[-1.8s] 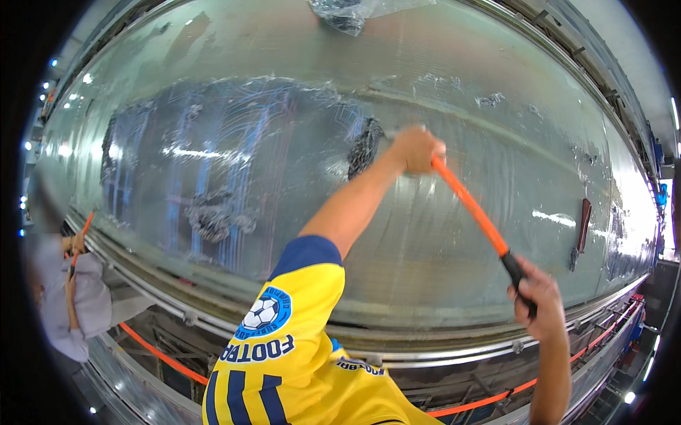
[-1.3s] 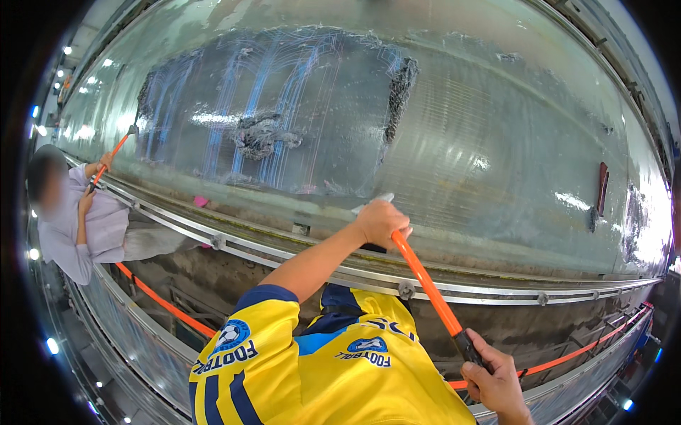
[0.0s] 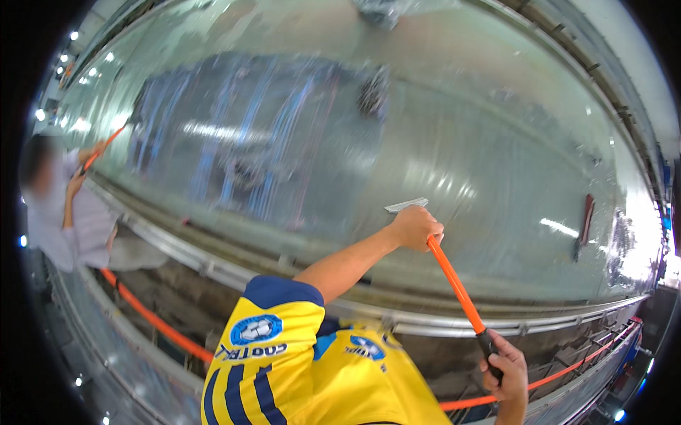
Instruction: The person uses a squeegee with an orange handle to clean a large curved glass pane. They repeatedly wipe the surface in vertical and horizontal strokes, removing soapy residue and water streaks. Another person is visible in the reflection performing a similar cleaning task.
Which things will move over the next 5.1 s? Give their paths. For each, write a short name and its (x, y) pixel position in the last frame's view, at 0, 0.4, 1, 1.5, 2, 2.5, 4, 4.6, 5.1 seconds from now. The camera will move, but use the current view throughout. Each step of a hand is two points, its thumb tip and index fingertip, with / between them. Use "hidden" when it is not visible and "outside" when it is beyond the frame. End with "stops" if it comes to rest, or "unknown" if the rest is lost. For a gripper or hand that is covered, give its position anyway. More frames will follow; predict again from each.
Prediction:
orange-handled squeegee scraper: (455, 283) (398, 320) (468, 152) (467, 207) (387, 320) (452, 189) (426, 206) (440, 123) (375, 321)
left hand: (437, 238)/(425, 237) (380, 262)/(362, 261) (438, 123)/(427, 123) (438, 169)/(422, 167) (372, 264)/(353, 263) (425, 157)/(407, 156) (412, 170)/(391, 167) (416, 98)/(401, 94) (368, 266)/(347, 263)
right hand: (492, 359)/(491, 332) (432, 395)/(434, 363) (522, 199)/(514, 186) (522, 284)/(514, 250) (425, 400)/(429, 369) (513, 263)/(512, 235) (471, 293)/(477, 257) (487, 162)/(479, 145) (408, 398)/(408, 384)

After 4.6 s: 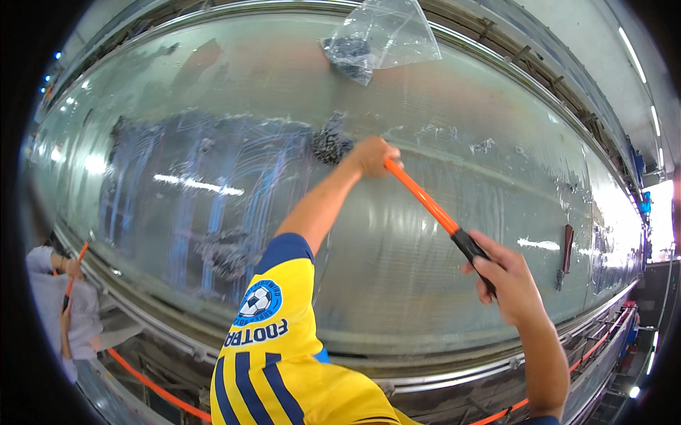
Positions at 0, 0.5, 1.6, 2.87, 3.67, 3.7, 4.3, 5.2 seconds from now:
orange-handled squeegee scraper: (430, 204) (375, 396) (429, 254) (421, 173) (343, 410) (342, 408) (403, 246) (359, 373)
left hand: (401, 166)/(385, 162) (361, 342)/(340, 341) (411, 207)/(393, 205) (400, 149)/(390, 148) (334, 355)/(315, 352) (332, 354)/(313, 351) (384, 202)/(365, 202) (308, 337)/(308, 329)
right hand: (482, 262)/(473, 237) outside (466, 333)/(473, 304) (463, 235)/(469, 206) outside outside (445, 337)/(445, 303) outside/(402, 411)

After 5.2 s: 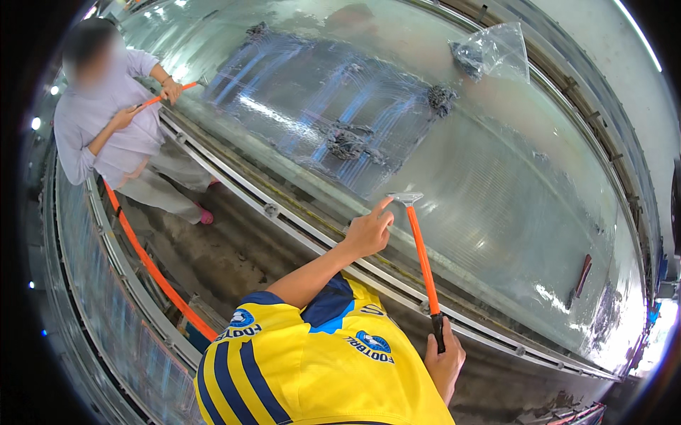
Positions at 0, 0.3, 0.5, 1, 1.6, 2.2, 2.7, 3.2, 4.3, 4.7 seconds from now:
orange-handled squeegee scraper: (426, 268) (426, 262) (427, 262) (426, 256) (425, 270) (422, 272) (428, 252) (494, 159) (393, 295) (404, 294)
left hand: (385, 233)/(390, 225) (380, 225)/(384, 214) (387, 220)/(392, 208) (385, 221)/(388, 208) (410, 241)/(398, 232) (406, 239)/(389, 236) (418, 224)/(401, 219) (470, 140)/(458, 140) (388, 254)/(376, 247) (398, 248)/(382, 241)
right hand: (432, 339)/(447, 321) (448, 329)/(454, 311) (448, 328)/(454, 311) (448, 325)/(457, 309) (452, 336)/(459, 318) (452, 338)/(461, 310) (460, 315)/(467, 290) (538, 193)/(539, 182) (412, 363)/(418, 342) (422, 360)/(425, 344)

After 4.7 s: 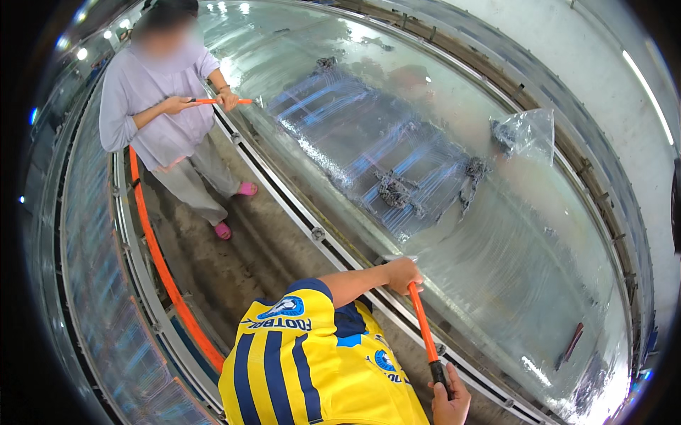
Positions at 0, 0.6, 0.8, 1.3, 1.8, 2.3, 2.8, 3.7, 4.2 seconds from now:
orange-handled squeegee scraper: (425, 329) (427, 313) (455, 291) (512, 212) (494, 224) (408, 334) (450, 283) (495, 174) (458, 310)
left hand: (420, 291)/(407, 283) (419, 279)/(406, 271) (444, 267)/(432, 259) (494, 200)/(483, 193) (476, 190)/(464, 191) (409, 295)/(395, 286) (440, 263)/(427, 255) (479, 160)/(471, 156) (443, 284)/(432, 277)
right hand: (441, 383)/(444, 370) (445, 367)/(454, 348) (480, 334)/(486, 321) (545, 235)/(546, 234) (527, 265)/(533, 242) (424, 392)/(433, 373) (478, 324)/(482, 308) (518, 188)/(515, 184) (486, 365)/(492, 346)

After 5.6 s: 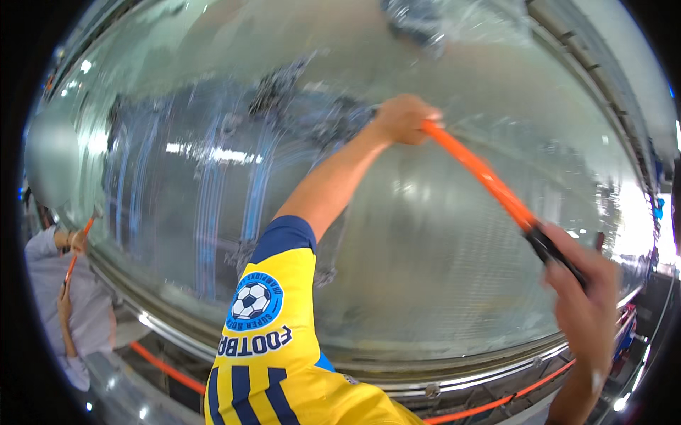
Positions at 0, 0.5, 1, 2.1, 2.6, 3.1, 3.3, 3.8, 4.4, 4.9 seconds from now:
orange-handled squeegee scraper: (492, 182) (426, 366) (381, 397) (453, 158) (359, 408) (374, 389) (397, 351) (455, 183) (386, 387) (362, 393)
left hand: (438, 126)/(421, 126) (409, 310)/(387, 304) (364, 335)/(341, 332) (417, 115)/(398, 111) (348, 352)/(330, 347) (359, 320)/(356, 318) (378, 274)/(372, 271) (412, 123)/(417, 115) (369, 334)/(353, 325) (348, 332)/(332, 329)
right hand: (552, 272)/(546, 231) outside/(454, 408) outside (517, 245)/(507, 198) outside outside outside/(440, 412) (514, 299)/(508, 239) outside outside

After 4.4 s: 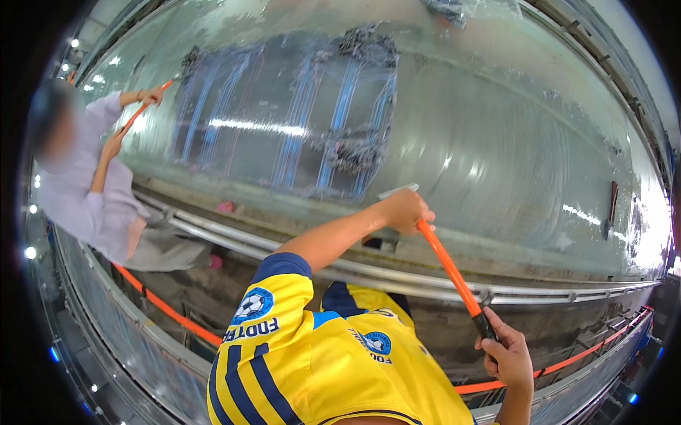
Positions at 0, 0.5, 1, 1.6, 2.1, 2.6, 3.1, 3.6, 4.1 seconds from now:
orange-handled squeegee scraper: (451, 270) (432, 268) (478, 128) (482, 146) (400, 306) (422, 215) (435, 72) (416, 298) (412, 256)
left hand: (430, 226)/(416, 218) (414, 220)/(399, 218) (441, 103)/(429, 104) (452, 113)/(449, 111) (394, 254)/(378, 248) (417, 167)/(400, 164) (421, 48)/(408, 45) (408, 257)/(390, 248) (404, 211)/(381, 203)
right hand: (484, 345)/(487, 312) (474, 347)/(477, 312) (538, 161)/(528, 147) (537, 211)/(532, 170) (419, 382)/(428, 353) (445, 293)/(457, 256) (462, 107)/(462, 96) (445, 372)/(451, 343) (441, 336)/(448, 300)

